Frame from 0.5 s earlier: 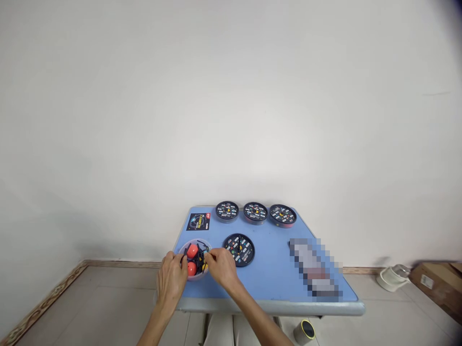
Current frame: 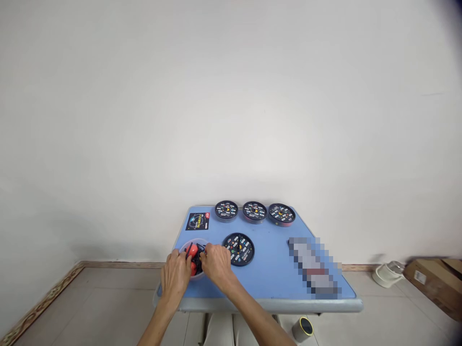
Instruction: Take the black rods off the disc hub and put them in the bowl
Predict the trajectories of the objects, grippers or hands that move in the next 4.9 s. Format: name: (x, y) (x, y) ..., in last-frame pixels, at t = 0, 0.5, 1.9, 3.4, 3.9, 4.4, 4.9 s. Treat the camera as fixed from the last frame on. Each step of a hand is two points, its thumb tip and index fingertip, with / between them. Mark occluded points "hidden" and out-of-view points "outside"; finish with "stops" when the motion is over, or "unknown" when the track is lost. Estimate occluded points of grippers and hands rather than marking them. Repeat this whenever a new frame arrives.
left hand: (188, 255)/(185, 257) (200, 257)/(198, 251) (236, 256)/(234, 238) (237, 259)/(235, 242) (240, 262)/(236, 241) (240, 263)/(237, 239) (240, 265)/(240, 242)
right hand: (206, 253)/(206, 254) (253, 263)/(250, 261) (240, 252)/(237, 249) (240, 250)/(237, 252) (242, 252)/(239, 256) (245, 253)/(242, 251) (244, 255)/(241, 250)

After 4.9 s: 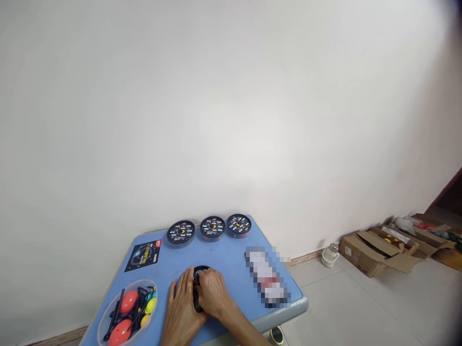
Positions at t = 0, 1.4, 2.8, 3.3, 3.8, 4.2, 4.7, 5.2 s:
black plastic rod: hidden hidden (191, 316) outside (109, 342) (110, 316) hidden hidden
right hand: (199, 287)/(196, 282) (199, 282)/(196, 278) (187, 311)/(188, 323) outside outside outside outside (220, 273)/(217, 273)

